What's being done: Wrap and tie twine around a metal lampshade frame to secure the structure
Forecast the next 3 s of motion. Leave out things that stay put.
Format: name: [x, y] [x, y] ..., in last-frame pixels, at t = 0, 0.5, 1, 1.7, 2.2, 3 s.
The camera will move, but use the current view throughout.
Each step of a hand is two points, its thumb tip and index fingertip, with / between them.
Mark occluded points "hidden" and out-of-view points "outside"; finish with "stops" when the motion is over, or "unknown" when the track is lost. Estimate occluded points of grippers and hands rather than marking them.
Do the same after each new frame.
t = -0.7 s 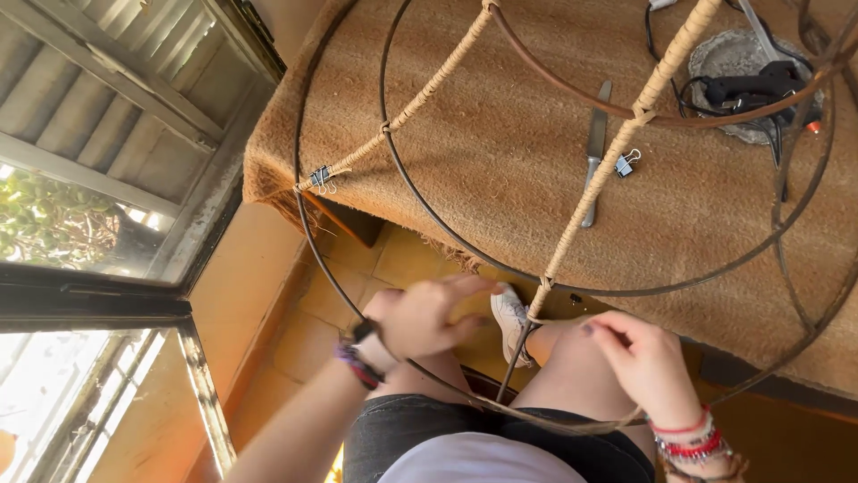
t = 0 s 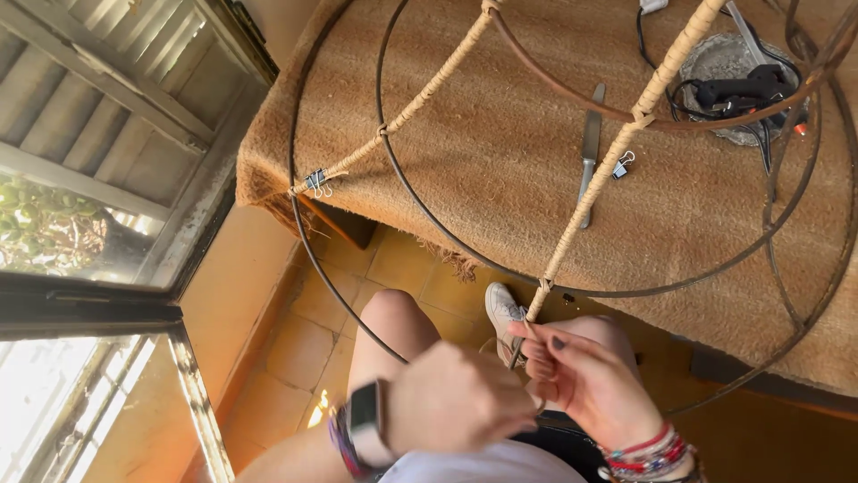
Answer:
beige twine strand: [534, 360] [503, 374] [529, 426] [531, 374] [528, 415] [520, 348]
left hand: [536, 422]/[507, 411] [489, 328]/[471, 321] [499, 329]/[522, 294] [528, 414]/[498, 422] [487, 325]/[492, 293] [464, 383]/[451, 382]
right hand: [547, 346]/[512, 331] [533, 330]/[505, 337] [557, 329]/[552, 346] [543, 351]/[506, 336] [539, 313]/[539, 333] [538, 347]/[519, 349]

